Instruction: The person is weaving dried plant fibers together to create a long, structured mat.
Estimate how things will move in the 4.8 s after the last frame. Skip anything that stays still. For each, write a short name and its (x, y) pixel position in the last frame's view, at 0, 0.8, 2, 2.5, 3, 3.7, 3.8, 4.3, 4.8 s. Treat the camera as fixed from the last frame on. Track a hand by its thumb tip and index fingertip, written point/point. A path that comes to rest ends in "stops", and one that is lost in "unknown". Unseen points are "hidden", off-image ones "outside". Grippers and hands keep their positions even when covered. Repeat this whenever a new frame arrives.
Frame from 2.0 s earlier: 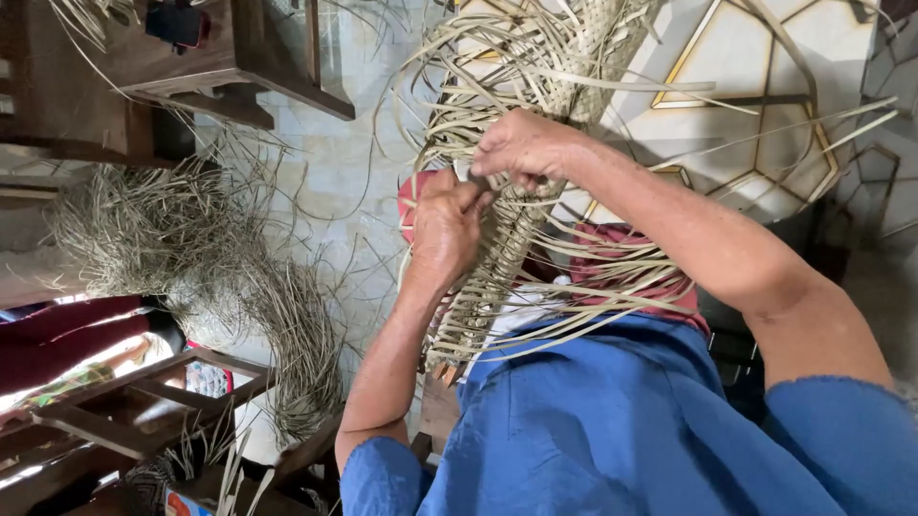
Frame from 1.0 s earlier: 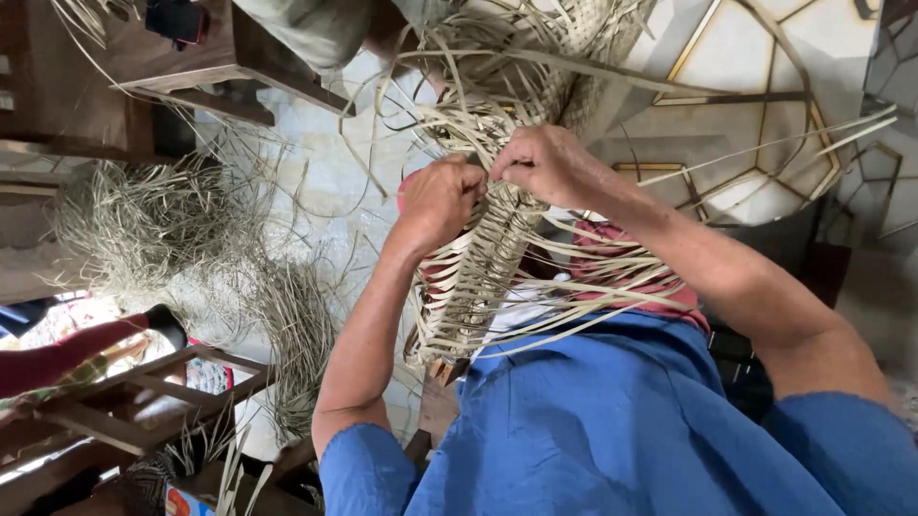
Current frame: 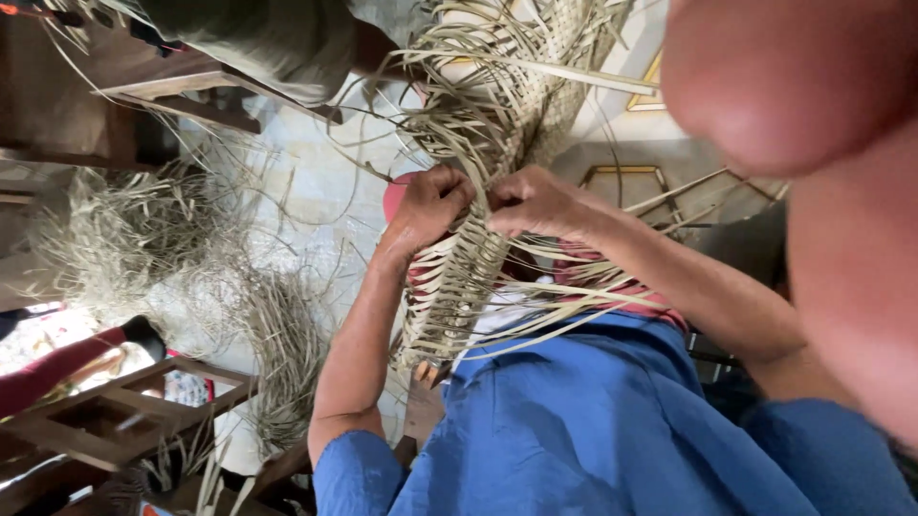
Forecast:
right hand: (481, 226)/(490, 221) (491, 213)/(500, 213) (464, 161)/(480, 151) (477, 217)/(487, 202) (495, 206)/(502, 208) (476, 156)/(470, 150) (484, 166)/(488, 166) (483, 162)/(493, 154) (509, 186)/(518, 199)

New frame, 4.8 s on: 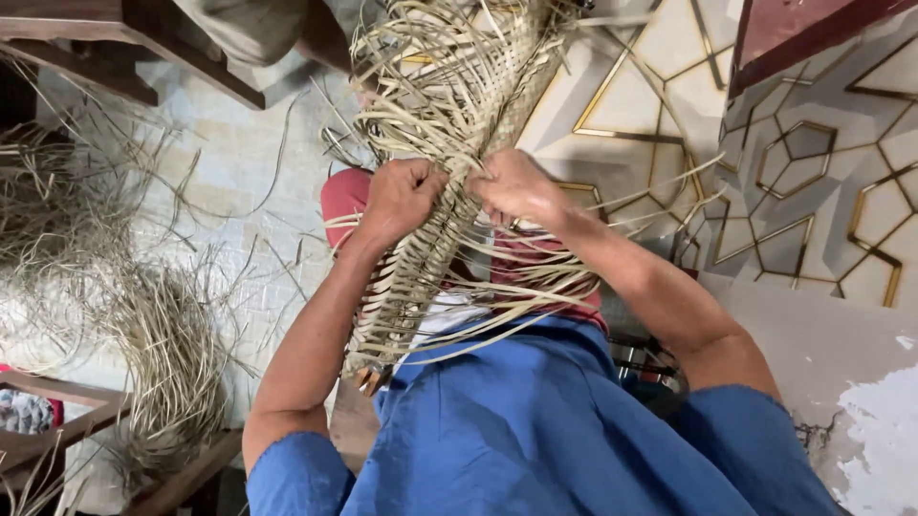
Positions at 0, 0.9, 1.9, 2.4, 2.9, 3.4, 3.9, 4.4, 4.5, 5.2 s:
woven plant fiber mat: (456, 186) (457, 184) (465, 184) (460, 179) (467, 175) (465, 169) (464, 170) (462, 174) (462, 175) (455, 175)
left hand: (443, 183)/(430, 199) (455, 181)/(425, 193) (446, 180)/(441, 196) (459, 187)/(446, 195) (471, 172)/(458, 193) (459, 166)/(438, 187) outside/(272, 26) (473, 163)/(433, 177) (462, 178)/(452, 170) (439, 165)/(432, 184)
right hand: (469, 184)/(476, 198) (457, 158)/(453, 150) (464, 196)/(472, 195) (575, 164)/(584, 160) (813, 130)/outside (469, 243)/(480, 250) (470, 248)/(487, 260) (466, 193)/(455, 166) (466, 193)/(452, 161) (455, 192)/(454, 174)

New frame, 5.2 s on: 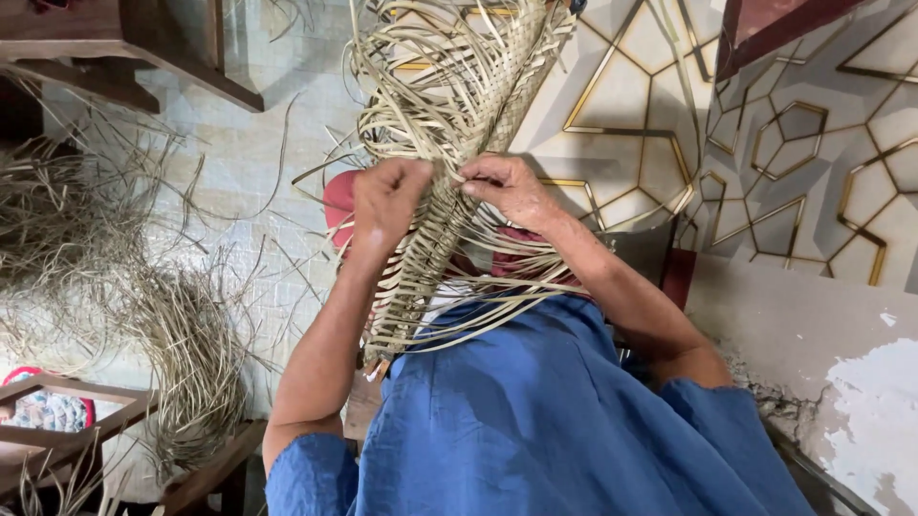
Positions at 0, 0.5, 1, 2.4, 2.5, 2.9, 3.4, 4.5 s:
left hand: (438, 167)/(432, 184) (137, 244)/(129, 253) (356, 162)/(363, 165) (423, 190)/(411, 198) (426, 187)/(422, 195) (429, 183)/(432, 189) (438, 182)/(432, 190) (432, 188)/(432, 195)
right hand: (454, 191)/(453, 173) (453, 191)/(447, 192) (454, 215)/(468, 207) (430, 142)/(444, 147) (446, 154)/(467, 169) (449, 219)/(457, 220) (456, 204)/(465, 222) (436, 161)/(441, 166)

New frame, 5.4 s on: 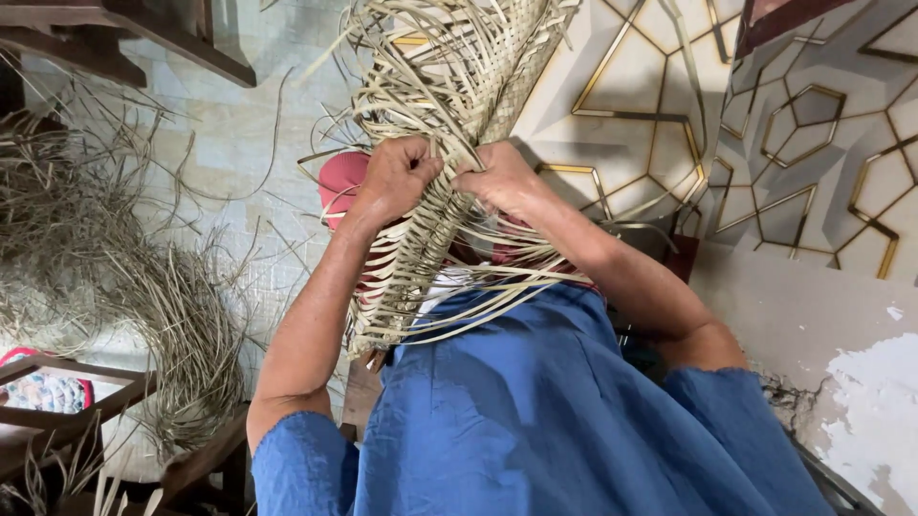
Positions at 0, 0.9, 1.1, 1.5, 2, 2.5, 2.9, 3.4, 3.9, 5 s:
left hand: (438, 164)/(424, 174) (434, 168)/(430, 177) (433, 162)/(427, 176) (443, 160)/(426, 177) (448, 163)/(431, 172) (443, 162)/(432, 174) (443, 164)/(432, 174) (455, 156)/(442, 174) (460, 155)/(452, 165) outside
right hand: (456, 186)/(460, 186) (442, 140)/(442, 136) (458, 172)/(460, 169) (465, 172)/(476, 164) (466, 167)/(473, 163) (460, 145)/(473, 140) (457, 138)/(465, 133) (462, 197)/(473, 187) (630, 63)/(683, 61) (488, 224)/(500, 241)

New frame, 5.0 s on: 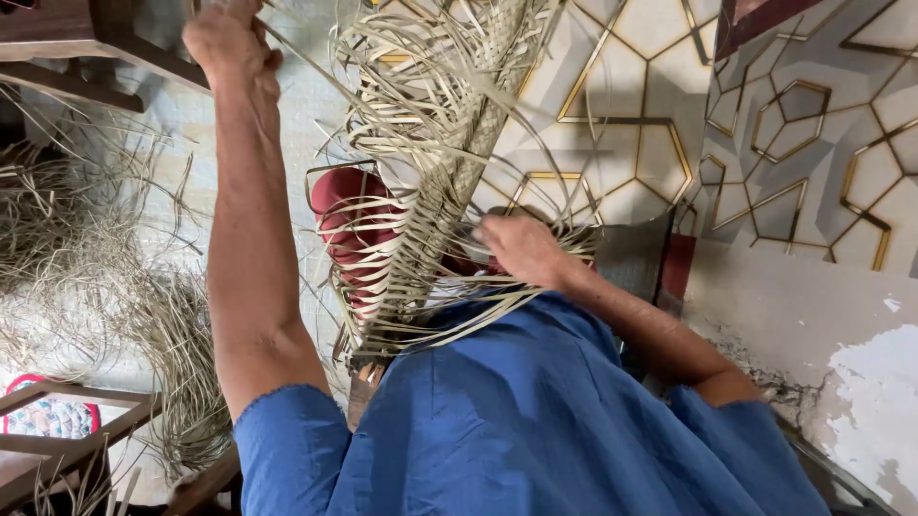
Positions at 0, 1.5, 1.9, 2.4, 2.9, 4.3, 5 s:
woven plant fiber mat: (452, 175) (443, 178) (444, 181) (445, 179) (445, 181) (437, 178) (433, 184)
left hand: (250, 12)/(258, 10) (436, 169)/(431, 179) (164, 203)/(170, 186) (294, 151)/(283, 151) (421, 167)/(418, 178) (405, 184)/(411, 188) (424, 180)/(411, 193)
right hand: (476, 236)/(489, 252) (445, 174)/(439, 162) (444, 177)/(442, 174) (456, 171)/(454, 147) (454, 167)/(453, 146) (436, 160)/(428, 165) (431, 211)/(435, 206)

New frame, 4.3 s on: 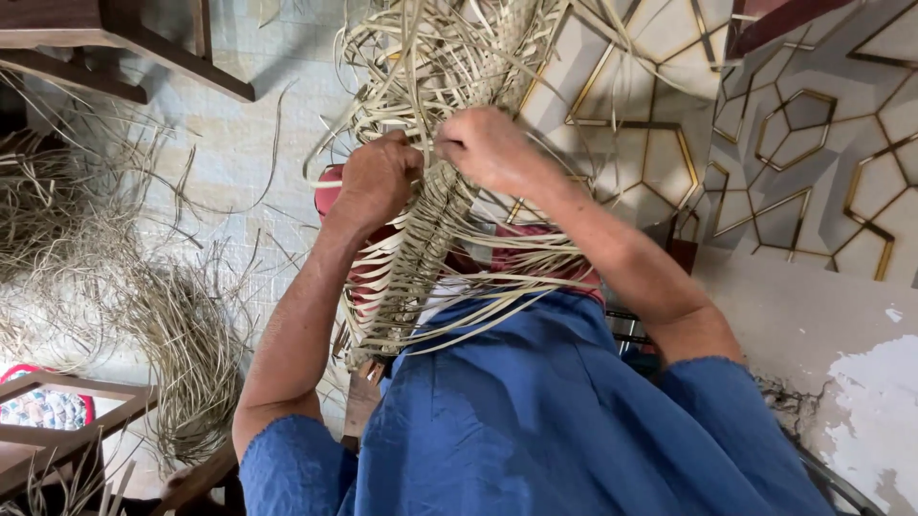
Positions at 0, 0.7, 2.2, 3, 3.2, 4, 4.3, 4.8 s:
left hand: (413, 180)/(419, 184) (434, 176)/(419, 189) (429, 178)/(425, 182) (426, 171)/(422, 185) (434, 169)/(430, 179) stops
right hand: (447, 156)/(438, 161) (442, 207)/(445, 202) (448, 164)/(441, 159) (459, 182)/(452, 176) (447, 190)/(459, 191) (435, 160)/(432, 136) (442, 136)/(443, 131) (460, 168)/(476, 180)

